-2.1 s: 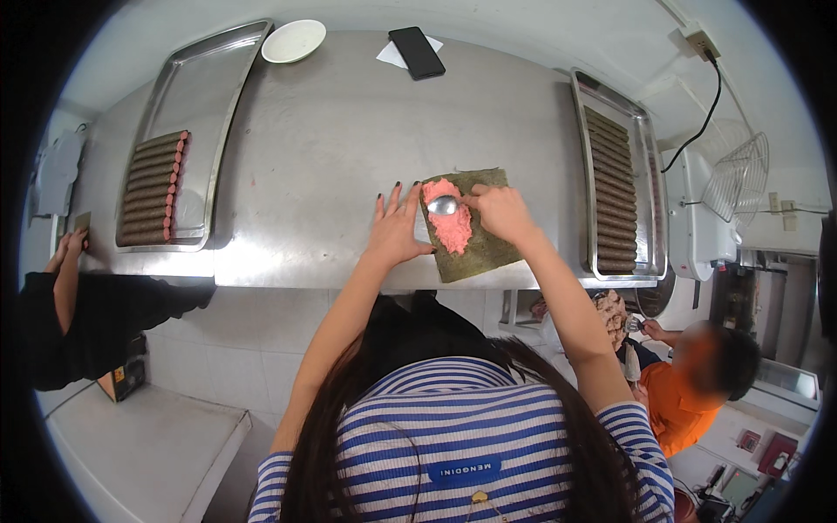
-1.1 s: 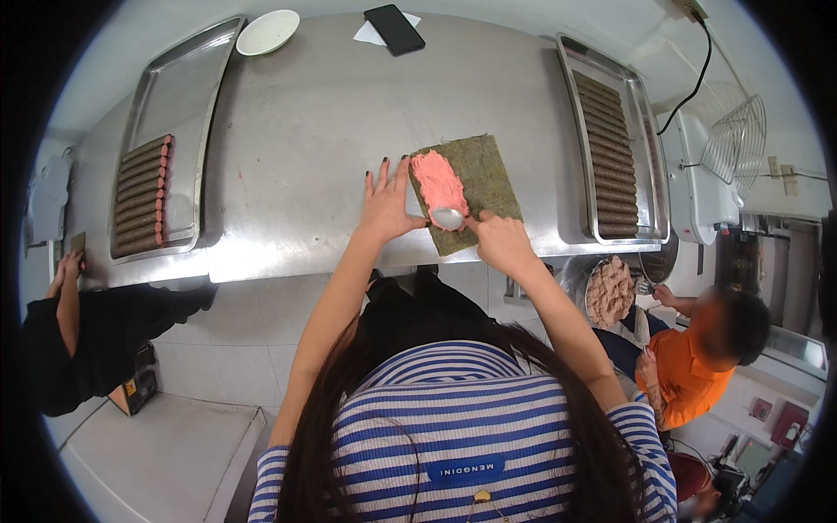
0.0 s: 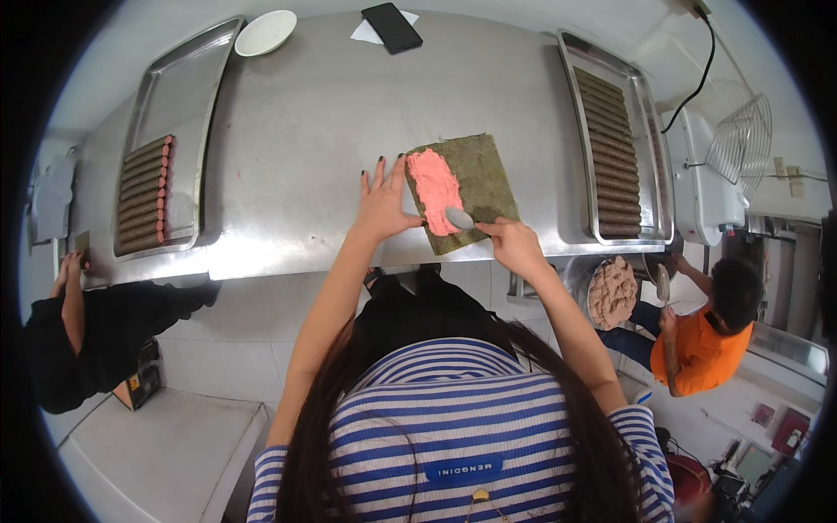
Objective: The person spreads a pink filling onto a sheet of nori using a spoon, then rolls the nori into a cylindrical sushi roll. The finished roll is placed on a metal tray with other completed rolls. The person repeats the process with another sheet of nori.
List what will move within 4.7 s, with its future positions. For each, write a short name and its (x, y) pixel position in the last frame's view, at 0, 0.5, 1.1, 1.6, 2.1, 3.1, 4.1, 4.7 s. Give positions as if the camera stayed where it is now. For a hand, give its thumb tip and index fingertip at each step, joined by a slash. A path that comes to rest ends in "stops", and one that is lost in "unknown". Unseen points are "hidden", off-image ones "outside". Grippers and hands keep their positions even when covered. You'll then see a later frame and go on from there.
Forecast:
metal spoon: (468, 222) (468, 240) (468, 192) (470, 203) (471, 184) (457, 199) (453, 226) (464, 227)
right hand: (498, 237)/(480, 227) (499, 256)/(482, 244) (506, 202)/(480, 191) (518, 210)/(490, 203) (510, 191)/(488, 180) (493, 205)/(469, 200) (475, 235)/(477, 229) (491, 243)/(476, 228)

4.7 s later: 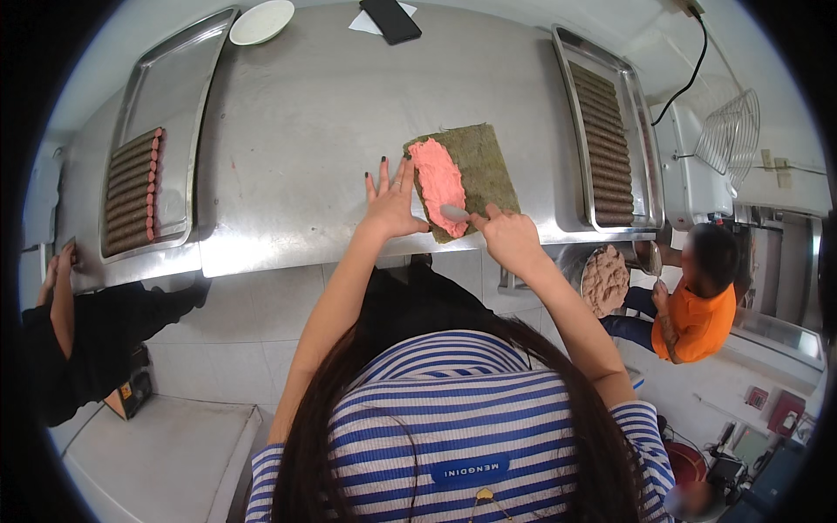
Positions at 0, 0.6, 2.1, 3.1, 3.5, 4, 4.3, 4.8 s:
metal spoon: (464, 216) (469, 236) (478, 231) (462, 209) (479, 226) (464, 226) (464, 235) (454, 190)
right hand: (492, 231)/(477, 217) (492, 248)/(491, 242) (508, 245)/(494, 237) (497, 220)/(478, 213) (506, 227)/(491, 223) (496, 235)/(480, 224) (492, 243)/(479, 233) (490, 200)/(469, 191)

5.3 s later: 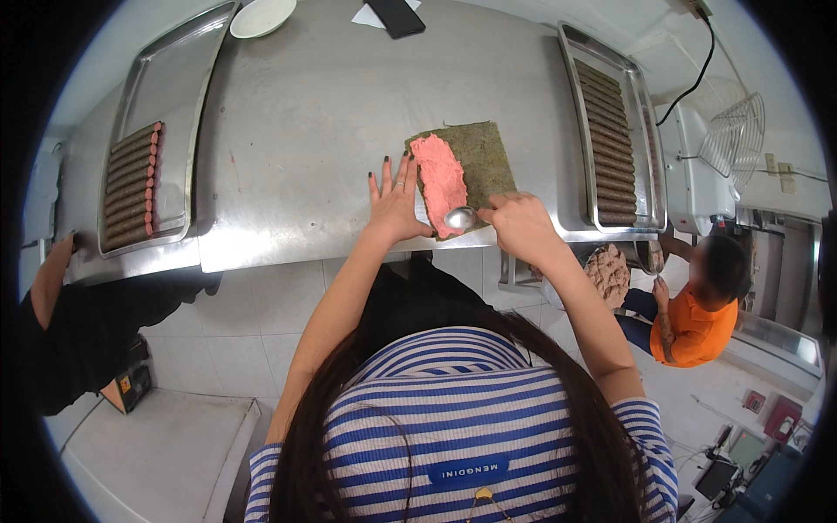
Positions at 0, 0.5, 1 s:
metal spoon: (469, 217) (469, 192) (473, 202)
right hand: (497, 225)/(484, 217) (494, 209)/(487, 199) (509, 218)/(488, 206)

